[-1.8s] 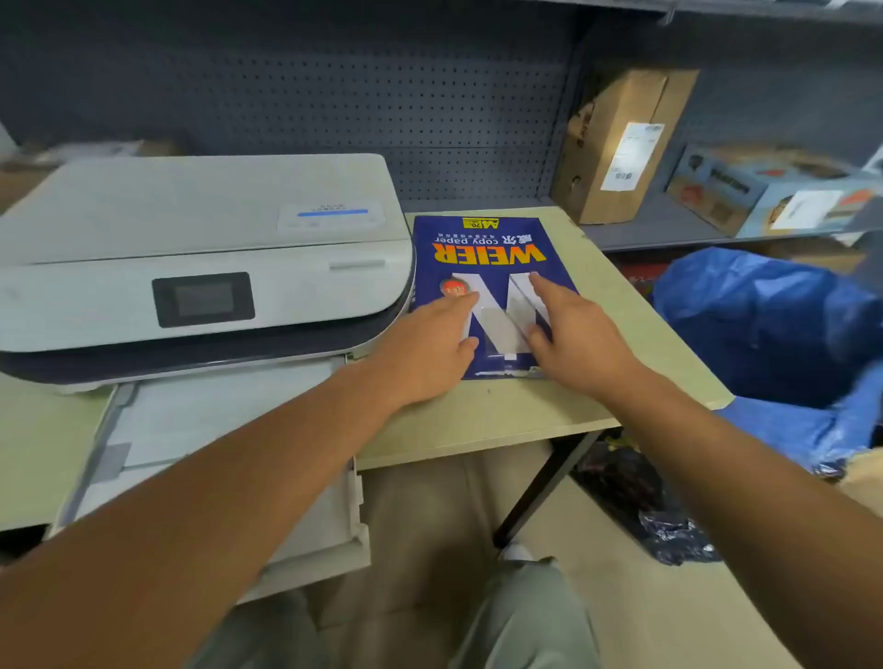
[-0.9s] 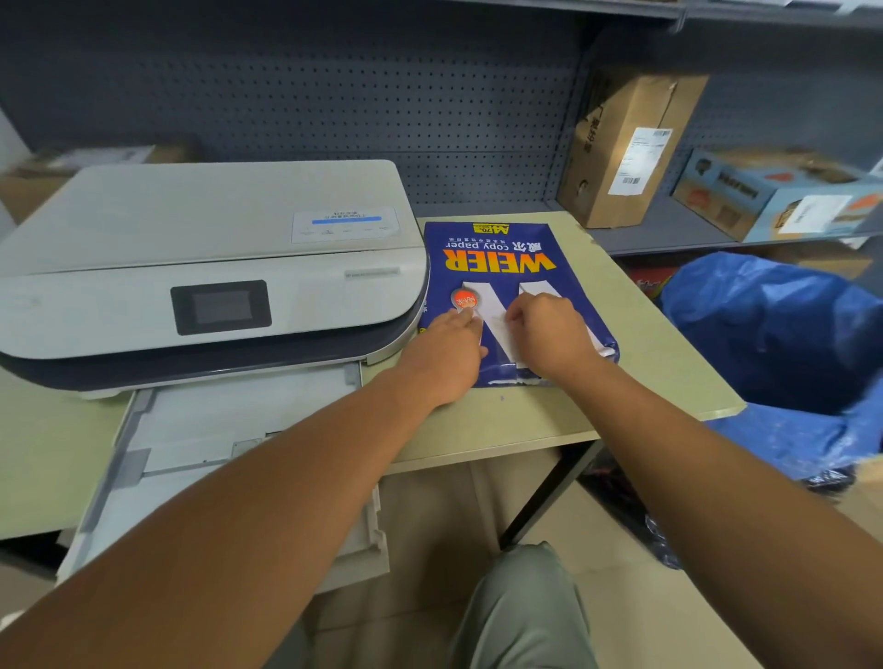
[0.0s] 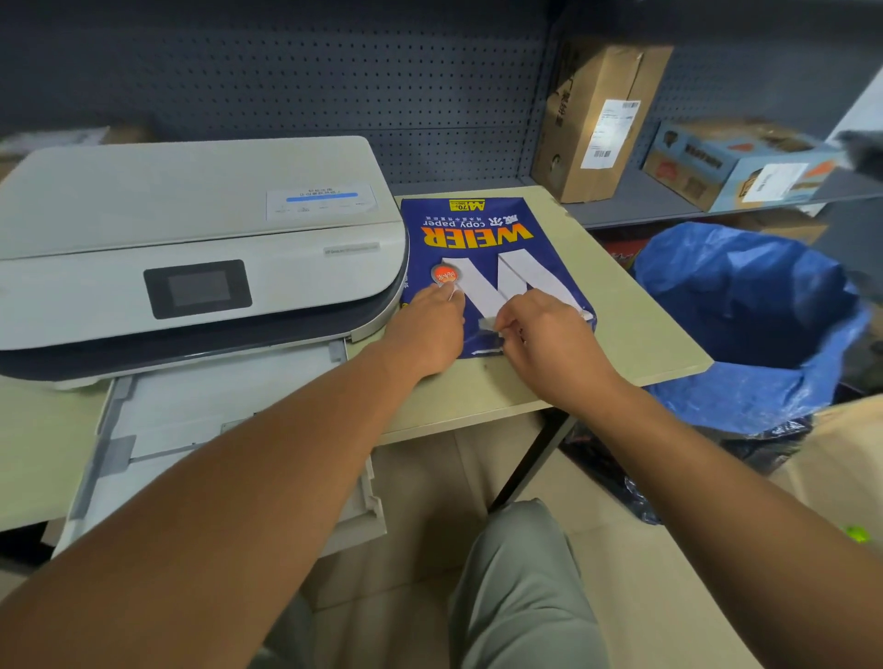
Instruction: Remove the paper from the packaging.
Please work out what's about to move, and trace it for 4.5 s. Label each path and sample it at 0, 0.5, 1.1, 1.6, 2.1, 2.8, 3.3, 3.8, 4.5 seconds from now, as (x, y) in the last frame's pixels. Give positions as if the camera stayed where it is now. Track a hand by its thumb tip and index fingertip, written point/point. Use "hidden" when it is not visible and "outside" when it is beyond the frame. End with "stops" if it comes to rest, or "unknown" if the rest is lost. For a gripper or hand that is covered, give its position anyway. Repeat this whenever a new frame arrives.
left hand: (455, 319)/(455, 298) (456, 320)/(461, 293) (484, 323)/(474, 304) (477, 364)/(479, 311) (472, 348)/(475, 323) (464, 314)/(457, 308) stops
right hand: (508, 324)/(503, 321) (520, 391)/(511, 385) (548, 446)/(541, 444) (535, 350)/(534, 337) (528, 369)/(519, 368) (515, 359)/(510, 330) (515, 340)/(508, 340) (522, 364)/(503, 324) (524, 338)/(502, 319)

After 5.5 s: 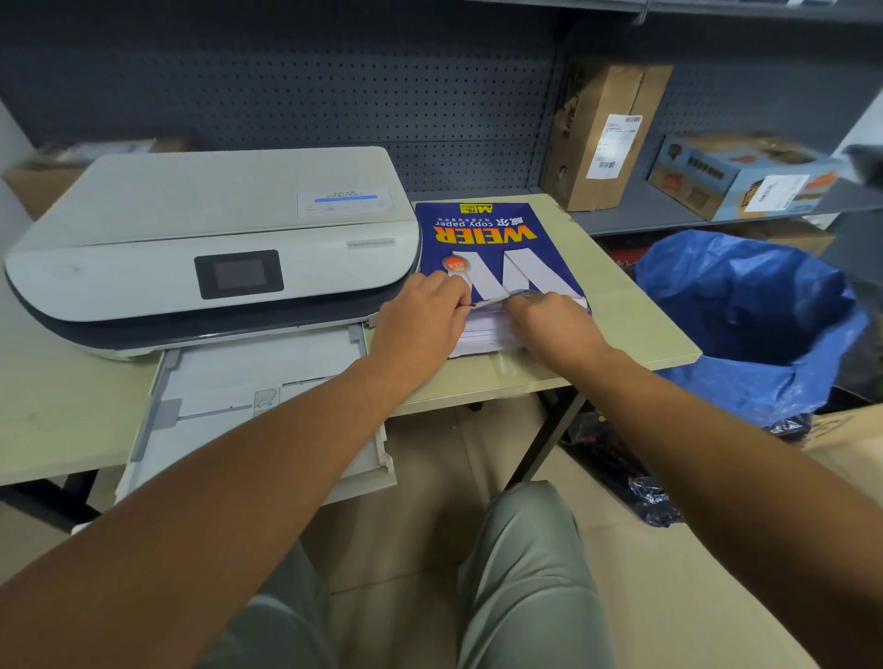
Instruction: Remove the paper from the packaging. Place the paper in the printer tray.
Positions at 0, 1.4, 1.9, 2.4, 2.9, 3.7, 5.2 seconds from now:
white sheet of paper: (491, 314) (509, 334) (534, 365) (535, 393) (554, 417) (477, 453) (163, 524)
left hand: (470, 307)/(459, 294) (463, 352)/(474, 325) (445, 388)/(475, 361) (443, 423)/(486, 400) (454, 415)/(479, 390) (392, 612)/(408, 549) outside/(108, 628)
right hand: (531, 323)/(519, 306) (535, 344)/(530, 337) (667, 352)/(636, 351) (599, 386)/(580, 372) (637, 436)/(616, 401) (643, 490)/(625, 421) (294, 640)/(353, 514)

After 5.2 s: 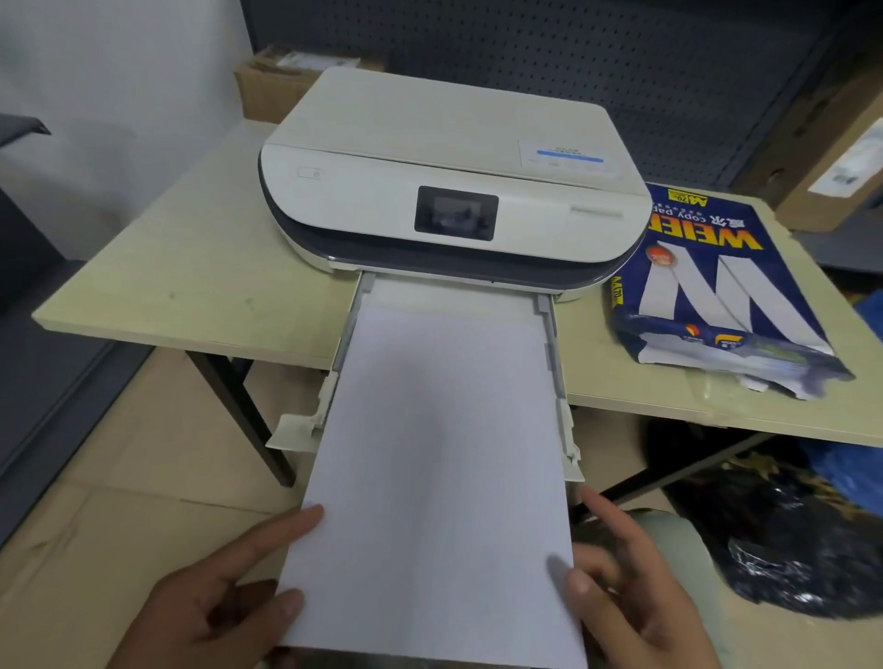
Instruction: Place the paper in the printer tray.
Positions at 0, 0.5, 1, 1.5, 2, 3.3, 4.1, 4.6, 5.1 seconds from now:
white sheet of paper: (441, 462) (448, 406) (452, 387) (454, 386) (456, 368) (456, 350) stops
left hand: (302, 599)/(329, 527) (333, 530)/(341, 462) (396, 555)/(400, 491) (349, 489)/(382, 462) (377, 467)/(385, 424) (386, 412)/(380, 351) (370, 411)/(353, 355) (373, 412)/(356, 356) (367, 411)/(362, 353)
right hand: (546, 630)/(556, 502) (540, 575)/(539, 522) (542, 522)/(539, 505) (543, 518)/(545, 498) (535, 473)/(539, 451) (515, 430)/(549, 363) (522, 426)/(569, 363) (523, 429)/(564, 364) (524, 428)/(559, 364)

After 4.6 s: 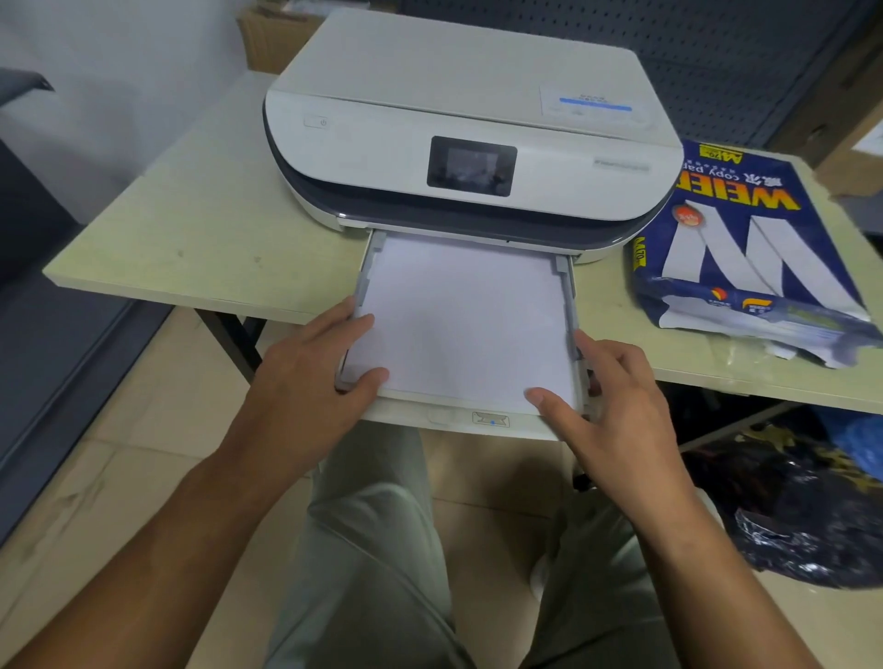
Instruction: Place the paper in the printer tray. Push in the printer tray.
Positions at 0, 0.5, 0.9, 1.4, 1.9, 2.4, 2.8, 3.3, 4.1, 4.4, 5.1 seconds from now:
left hand: (384, 372)/(367, 315) (378, 370)/(372, 311) (386, 341)/(370, 275) (371, 339)/(373, 271) (354, 344)/(373, 269) (350, 347)/(374, 273) (361, 335)/(356, 273) (363, 336)/(365, 277) (376, 365)/(355, 291) (397, 417)/(379, 312) (402, 407)/(386, 300)
right hand: (536, 392)/(581, 327) (537, 390)/(576, 327) (563, 338)/(587, 296) (569, 341)/(571, 307) (562, 344)/(572, 305) (569, 344)/(571, 306) (572, 345)/(576, 306) (571, 344)/(574, 306) (552, 370)/(579, 316) (515, 435)/(535, 327) (513, 418)/(528, 319)

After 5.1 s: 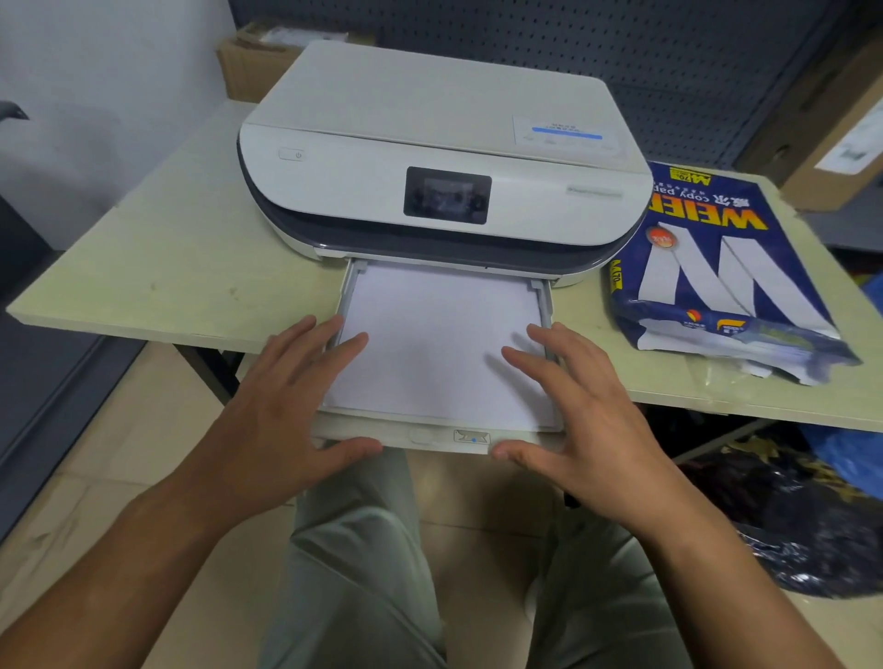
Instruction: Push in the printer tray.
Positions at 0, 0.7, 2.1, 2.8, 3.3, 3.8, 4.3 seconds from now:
white sheet of paper: (443, 339) (444, 310) (445, 288) (448, 276) hidden hidden hidden
gray printer paper tray: (441, 352) (443, 323) (444, 303) (448, 285) (450, 278) (449, 273) (452, 271)
left hand: (380, 442)/(364, 332) (389, 396)/(375, 307) (400, 330)/(390, 244) (398, 288)/(412, 214) (404, 272)/(415, 208) (401, 263)/(412, 214) (405, 255)/(414, 217)
right hand: (494, 449)/(506, 347) (492, 400)/(510, 315) (490, 332)/(509, 251) (491, 297)/(513, 213) (491, 284)/(512, 201) (496, 272)/(511, 208) (502, 264)/(502, 229)

